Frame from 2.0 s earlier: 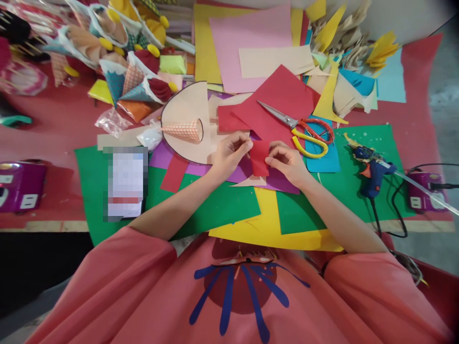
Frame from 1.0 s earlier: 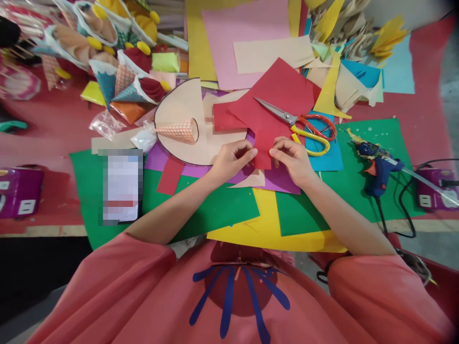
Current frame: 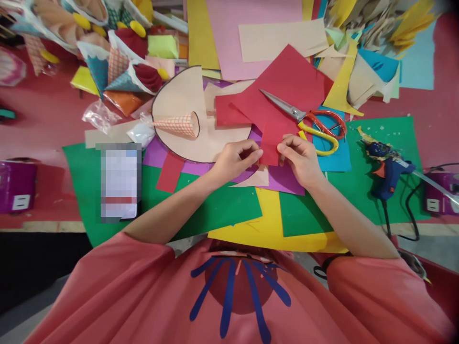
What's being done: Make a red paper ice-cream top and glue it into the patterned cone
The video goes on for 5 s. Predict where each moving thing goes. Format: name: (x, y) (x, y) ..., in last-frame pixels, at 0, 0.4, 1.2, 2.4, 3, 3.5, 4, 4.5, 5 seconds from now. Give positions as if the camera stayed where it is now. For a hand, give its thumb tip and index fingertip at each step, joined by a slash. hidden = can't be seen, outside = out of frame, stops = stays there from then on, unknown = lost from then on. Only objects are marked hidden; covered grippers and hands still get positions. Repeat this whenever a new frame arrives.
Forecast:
small red paper square: (270, 153) (271, 151) (273, 149) (274, 149) (272, 153) (268, 144) (269, 143) (268, 144) (276, 145)
left hand: (266, 151)/(256, 161) (265, 153)/(256, 162) (264, 156)/(256, 165) (272, 167)/(254, 174) (263, 160)/(245, 172) (260, 140)/(244, 149) (261, 141)/(243, 150) (263, 149)/(257, 150) (266, 154)/(264, 156)
right hand: (277, 145)/(280, 151) (277, 144)/(281, 151) (279, 141)/(283, 148) (268, 164)/(266, 163) (270, 164)/(267, 165) (277, 148)/(277, 155) (276, 148)/(276, 151) (272, 148)/(274, 149) (276, 145)/(275, 146)

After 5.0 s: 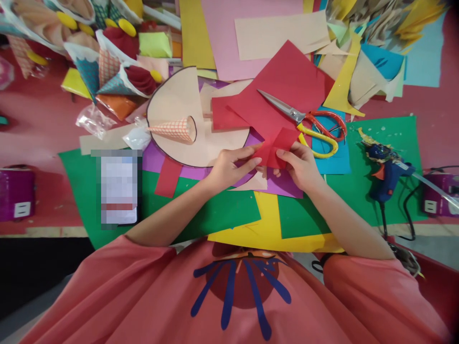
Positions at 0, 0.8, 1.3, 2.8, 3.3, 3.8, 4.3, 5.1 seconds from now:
small red paper square: (275, 150) (274, 155) (270, 168) (263, 167) (267, 169) (267, 163) (268, 170) (269, 174)
left hand: (264, 159)/(262, 160) (261, 154)/(272, 152) (251, 161)/(259, 152) (251, 155)/(248, 163) (259, 160)/(258, 165) (262, 164)/(255, 165) (261, 163)/(253, 169) (260, 168)/(250, 174)
right hand: (275, 150)/(273, 150) (277, 150)/(274, 153) (297, 144)/(271, 150) (271, 172)/(261, 165) (269, 168)/(262, 167) (269, 162)/(265, 162) (268, 163)/(268, 159) (265, 163)/(265, 163)

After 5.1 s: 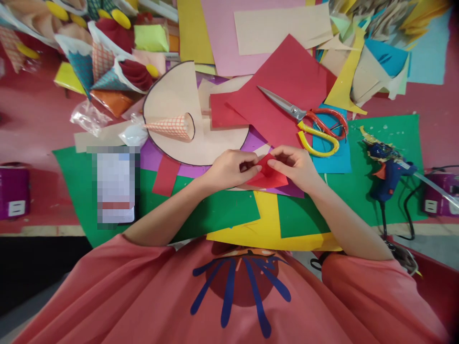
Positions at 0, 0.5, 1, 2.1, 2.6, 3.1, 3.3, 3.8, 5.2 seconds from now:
small red paper square: (268, 173) (260, 158) (258, 167) (268, 170) (265, 164) (268, 164) (272, 160) (268, 158) (271, 165)
right hand: (264, 162)/(265, 161) (268, 158)/(264, 160) (266, 161)/(265, 171) (268, 158)/(268, 165) (267, 159)/(266, 161) (269, 157)/(268, 162) (276, 151)/(273, 156) (274, 151)/(273, 155) (277, 152)/(264, 160)

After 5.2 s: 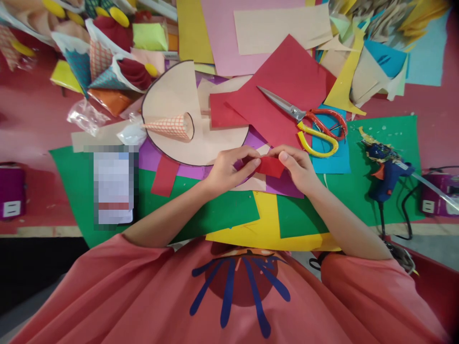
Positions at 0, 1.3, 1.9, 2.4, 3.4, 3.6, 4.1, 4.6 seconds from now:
small red paper square: (270, 165) (262, 189) (263, 192) (264, 187) (264, 164) (263, 162) (264, 161) (272, 158)
left hand: (259, 159)/(259, 165) (267, 174)/(260, 181) (272, 178)/(262, 186) (271, 171)/(263, 178) (260, 160)/(259, 161) (259, 158)/(259, 161) (260, 160)/(258, 166) (258, 161)/(255, 170)
right hand: (277, 152)/(264, 160) (265, 184)/(270, 179) (265, 184)/(272, 182) (265, 174)/(271, 176) (266, 161)/(266, 161) (264, 162)/(265, 162) (265, 162)/(266, 168) (275, 149)/(278, 158)

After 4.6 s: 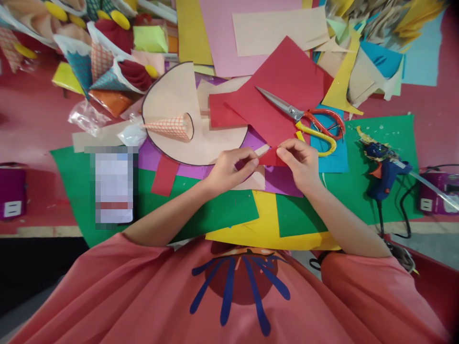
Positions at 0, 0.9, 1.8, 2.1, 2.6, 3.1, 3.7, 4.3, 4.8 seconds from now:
small red paper square: (271, 158) (257, 162) (265, 152) (260, 159) (264, 164) (264, 162) (260, 160) (265, 158) (265, 163)
left hand: (257, 161)/(254, 169) (255, 149)/(248, 154) (264, 158)/(251, 159) (262, 164)/(258, 165) (260, 169)/(259, 171) (260, 171)/(257, 169) (260, 166)/(250, 171) (265, 166)/(256, 166) (263, 163)/(255, 168)
right hand: (274, 149)/(277, 157) (270, 156)/(272, 162) (267, 158)/(269, 146) (265, 160)/(266, 148) (265, 163)/(264, 150) (267, 161)/(267, 149) (270, 167)/(264, 163) (270, 159)/(274, 163) (271, 157)/(283, 152)

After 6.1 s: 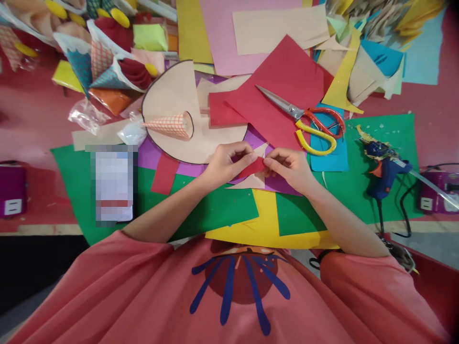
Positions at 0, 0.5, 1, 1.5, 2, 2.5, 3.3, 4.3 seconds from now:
small red paper square: (254, 167) (254, 171) (265, 169) (266, 155) (267, 156) (261, 149) (258, 153) (268, 153)
left hand: (258, 154)/(250, 163) (259, 157)/(250, 167) (261, 160)/(255, 170) (260, 160)/(251, 169) (262, 157)/(252, 169) (255, 150)/(245, 162) (260, 149)/(249, 153) (253, 155)/(252, 157)
right hand: (261, 162)/(265, 166) (260, 165)/(264, 170) (263, 169)/(269, 172) (263, 160)/(268, 167) (269, 157)/(272, 169) (273, 155)/(266, 155) (269, 161)/(256, 158) (271, 160)/(268, 165)

